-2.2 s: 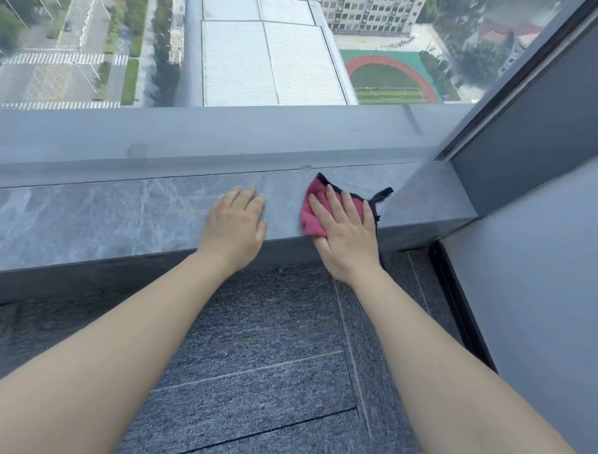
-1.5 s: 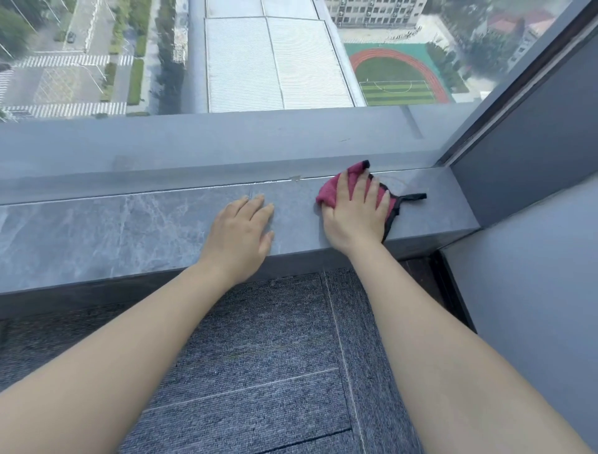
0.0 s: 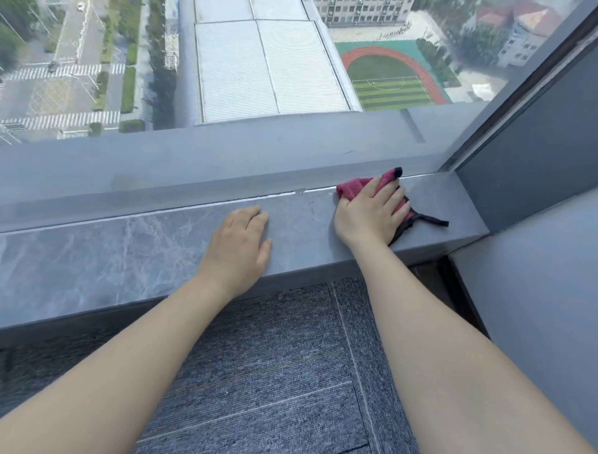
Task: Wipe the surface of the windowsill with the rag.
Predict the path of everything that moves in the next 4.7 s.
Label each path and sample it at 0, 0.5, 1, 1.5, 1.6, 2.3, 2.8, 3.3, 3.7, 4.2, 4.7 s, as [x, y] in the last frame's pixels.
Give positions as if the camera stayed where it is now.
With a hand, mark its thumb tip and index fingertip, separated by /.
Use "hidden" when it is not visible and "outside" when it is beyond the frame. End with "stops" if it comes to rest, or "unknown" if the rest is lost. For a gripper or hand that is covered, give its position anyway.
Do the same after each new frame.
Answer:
pink rag with black trim: [372, 195] [291, 219] [345, 236] [353, 224] [373, 218] [318, 215] [448, 200] [449, 192] [399, 196] [439, 196] [406, 192]
left hand: [269, 240]/[262, 215] [233, 256]/[230, 228] [253, 242]/[250, 216] [267, 236]/[260, 211] [263, 240]/[255, 214] [274, 245]/[267, 227] [346, 223]/[334, 207] [351, 218]/[336, 208] [322, 226]/[307, 212] [336, 231]/[316, 212] [279, 232]/[267, 221]
right hand: [347, 197]/[385, 176] [270, 240]/[272, 200] [356, 203]/[349, 205] [315, 229]/[333, 195] [337, 220]/[363, 193] [291, 221]/[299, 188] [426, 200]/[445, 184] [431, 178]/[441, 175] [372, 194]/[395, 172] [418, 199]/[434, 177] [378, 189]/[413, 171]

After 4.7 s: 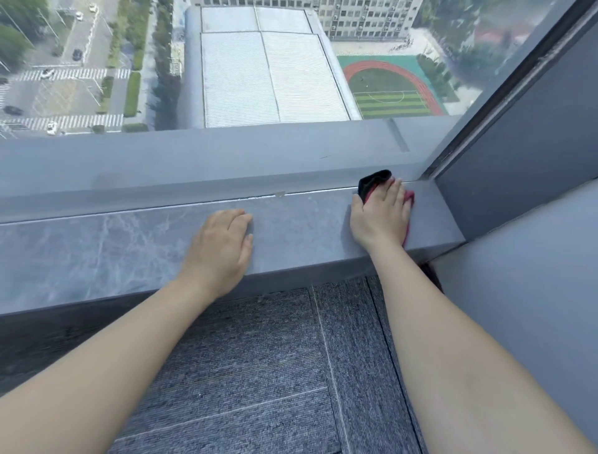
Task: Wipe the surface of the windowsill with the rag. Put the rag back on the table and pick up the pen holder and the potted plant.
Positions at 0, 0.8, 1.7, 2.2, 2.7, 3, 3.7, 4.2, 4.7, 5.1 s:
pink rag with black trim: [385, 198] [172, 270] hidden hidden hidden hidden hidden hidden hidden hidden
left hand: [254, 233]/[246, 223] [90, 298]/[111, 263] unknown
right hand: [358, 195]/[393, 178] [161, 292]/[144, 243] unknown

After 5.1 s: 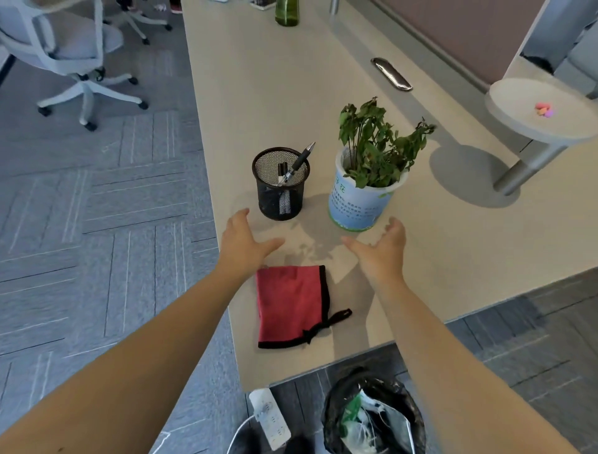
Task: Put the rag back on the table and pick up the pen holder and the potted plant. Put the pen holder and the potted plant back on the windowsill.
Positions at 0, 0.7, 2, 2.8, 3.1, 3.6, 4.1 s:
black mesh pen holder: [280, 184] [282, 181] outside hidden hidden hidden hidden
left hand: [282, 236]/[246, 207] [300, 200]/[273, 168] outside unknown
right hand: [340, 235]/[388, 217] [335, 198]/[383, 175] unknown

